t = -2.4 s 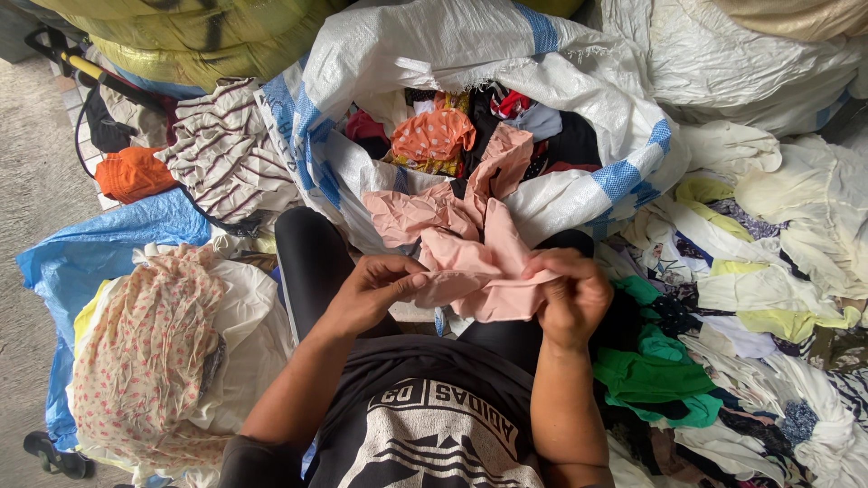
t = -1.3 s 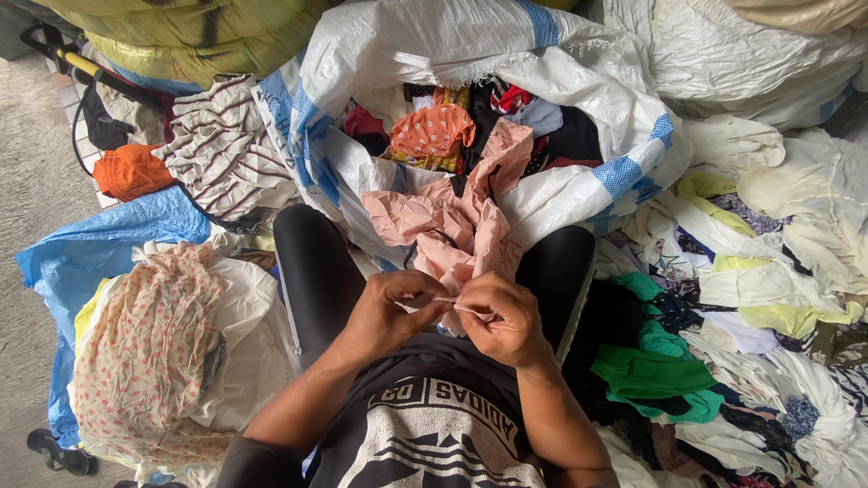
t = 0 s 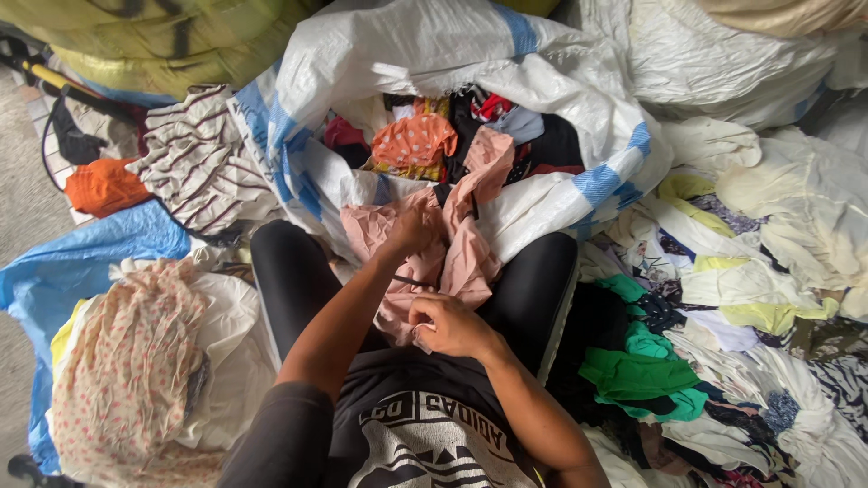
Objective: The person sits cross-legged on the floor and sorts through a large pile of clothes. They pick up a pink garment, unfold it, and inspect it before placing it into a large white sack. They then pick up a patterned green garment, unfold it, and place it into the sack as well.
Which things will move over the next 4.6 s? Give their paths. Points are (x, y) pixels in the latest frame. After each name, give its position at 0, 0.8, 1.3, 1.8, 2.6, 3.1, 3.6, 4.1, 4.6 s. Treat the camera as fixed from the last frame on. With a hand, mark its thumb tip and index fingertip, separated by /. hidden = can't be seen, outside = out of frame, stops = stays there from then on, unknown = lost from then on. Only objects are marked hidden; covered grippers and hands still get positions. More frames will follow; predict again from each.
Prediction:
pink garment with black collar: (431, 247) (417, 157) (479, 179) (441, 169) (425, 166) (433, 105) outside (452, 127) (447, 158)
left hand: (445, 236)/(436, 199) (255, 121)/(262, 131) (453, 239)/(448, 182) (358, 129)/(336, 96) (414, 180)/(422, 146) (347, 51)/outside unknown
right hand: (416, 334)/(414, 327) (643, 134)/(641, 127) (731, 194)/(696, 184) (656, 143)/(673, 136) (481, 136)/(479, 132) (581, 94)/(558, 20) outside (523, 231)/(514, 217) (521, 293)/(519, 294)

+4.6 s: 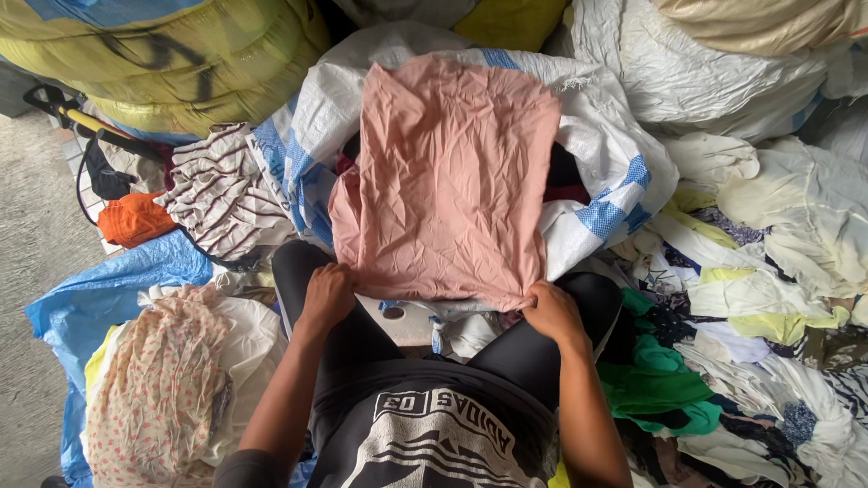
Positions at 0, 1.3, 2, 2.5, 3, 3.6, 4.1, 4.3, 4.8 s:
pink garment with black collar: (452, 183) (432, 194) (446, 216) (500, 224) (429, 217) (447, 165) (455, 171) stops
left hand: (354, 293)/(355, 296) (386, 239)/(376, 226) (413, 134)/(412, 128) (385, 155)/(375, 131) (430, 218)/(427, 200) (417, 225)/(418, 165) (418, 236)/(416, 174) (408, 218)/(392, 166) (528, 291)/(547, 265)
right hand: (527, 311)/(526, 312) (422, 318)/(418, 308) (519, 338)/(511, 322) (618, 294)/(621, 287) (467, 234)/(483, 245) (523, 202)/(548, 159) (488, 228)/(502, 191) (505, 234)/(525, 203) (516, 303)/(536, 274)

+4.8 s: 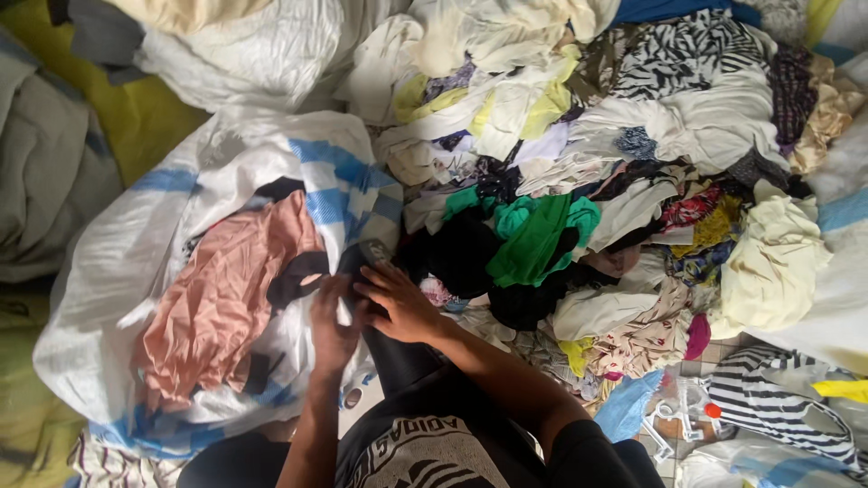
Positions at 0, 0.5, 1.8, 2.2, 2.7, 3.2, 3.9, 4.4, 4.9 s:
olive green floral shirt: (601, 61) (601, 61) (608, 51) (604, 60) (588, 113) (560, 183) (539, 204) (520, 229) (520, 214)
left hand: (362, 304)/(345, 278) (419, 273)/(414, 254) (415, 272)/(413, 260) (415, 273)/(412, 261) (475, 277)/(475, 267) (515, 369)/(512, 371) (505, 228)/(494, 243) (452, 223)/(447, 228) (514, 254)/(523, 258)
right hand: (365, 322)/(350, 290) (471, 217)/(474, 202) (563, 110)/(567, 98) (580, 106)/(586, 97) (506, 289)/(509, 290) (560, 266)/(550, 263) (567, 293)/(542, 276) (615, 297)/(607, 291) (509, 272)/(516, 252)

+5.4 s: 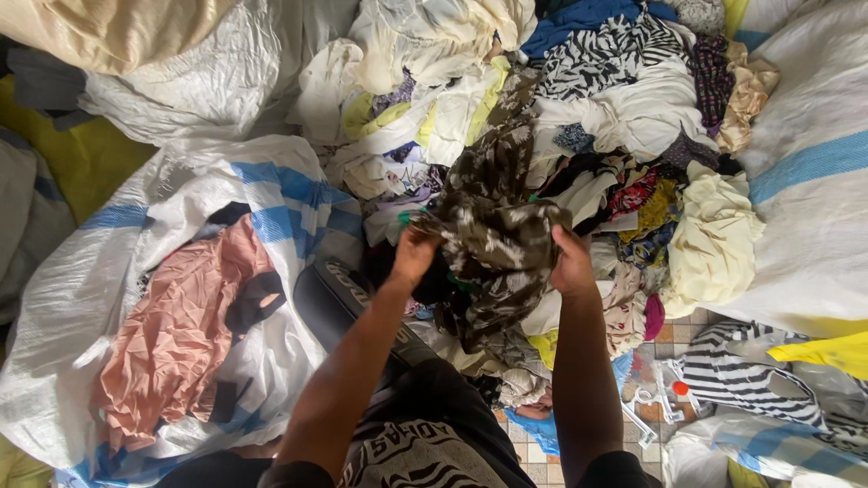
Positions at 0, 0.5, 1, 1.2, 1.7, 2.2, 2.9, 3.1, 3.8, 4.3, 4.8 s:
olive green floral shirt: (491, 237) (491, 224) (482, 226) (485, 229) (486, 234) (82, 183) (135, 354) (152, 355) (167, 393) (168, 355) (181, 354)
left hand: (456, 239)/(458, 226) (472, 227)/(477, 224) (400, 184)/(403, 203) (387, 185)/(386, 191) (443, 213)/(432, 212) outside (200, 485)/(172, 481) (230, 479)/(193, 480) (18, 470)/(23, 470) (248, 384)/(232, 388) (266, 401)/(266, 400)
right hand: (554, 226)/(542, 216) (485, 242)/(499, 213) (549, 232)/(547, 211) (559, 223)/(561, 203) (543, 254)/(535, 209) (290, 174)/(265, 149) (299, 327)/(271, 334) (308, 321)/(286, 331) (198, 262)/(187, 249) (233, 352)/(231, 344) (271, 374)/(260, 361)

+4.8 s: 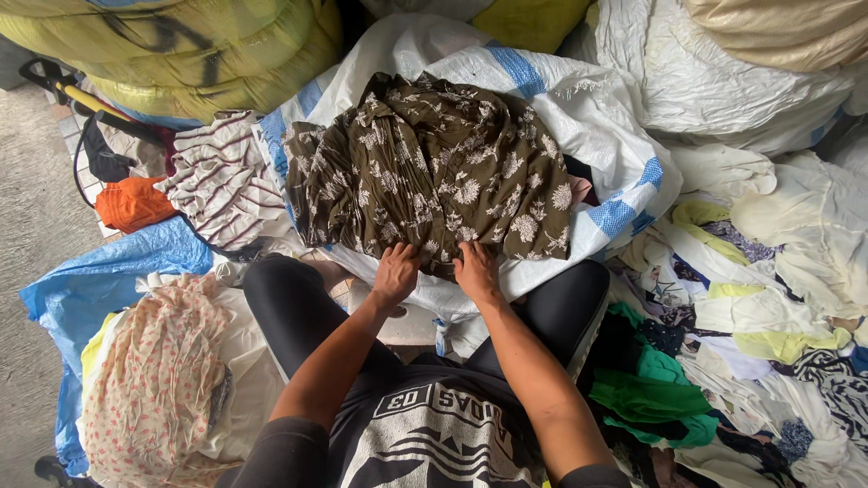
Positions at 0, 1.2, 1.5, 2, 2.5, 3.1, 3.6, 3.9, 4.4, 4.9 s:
olive green floral shirt: (434, 174) (430, 194) (425, 198) (426, 200) (427, 196) (422, 194) stops
left hand: (425, 267)/(425, 266) (432, 243)/(424, 239) (428, 250)/(430, 249) (434, 262)/(429, 263) (435, 272)/(435, 268) (428, 270)/(431, 268) (435, 276)/(431, 264) (431, 258)/(427, 257) (426, 250)/(418, 252) (437, 254)/(427, 259)
right hand: (449, 258)/(455, 242) (433, 244)/(427, 244) (428, 253)/(429, 249) (426, 267)/(423, 261) (427, 269)/(429, 261) (431, 263)/(432, 259) (429, 254)/(433, 258) (424, 263)/(429, 266) stops

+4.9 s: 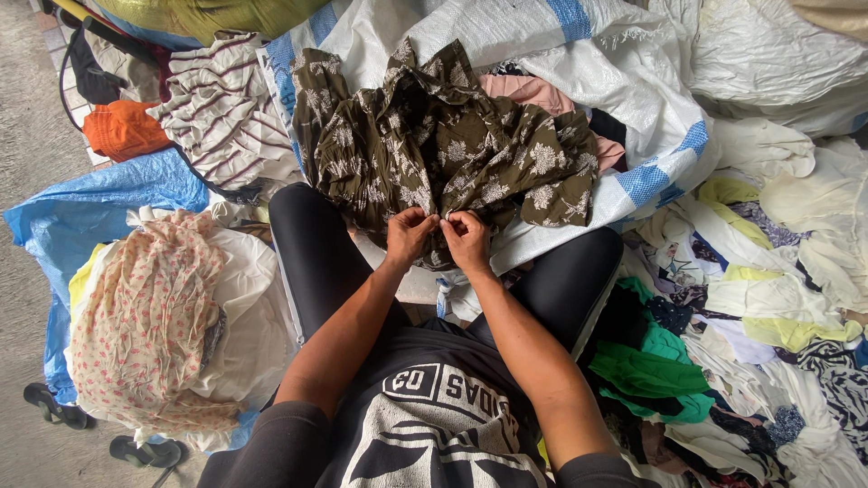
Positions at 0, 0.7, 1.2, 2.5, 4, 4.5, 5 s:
left hand: (451, 211)/(440, 215) (446, 218)/(447, 214) (437, 224)/(436, 222) (453, 211)/(440, 219) (450, 225)/(442, 225) (442, 227)/(445, 226) (442, 220)/(447, 210)
right hand: (436, 216)/(441, 217) (435, 218)/(433, 221) (447, 201)/(447, 211) (441, 214)/(449, 215) (452, 208)/(461, 215) (451, 208)/(462, 207) (451, 212)/(461, 201)

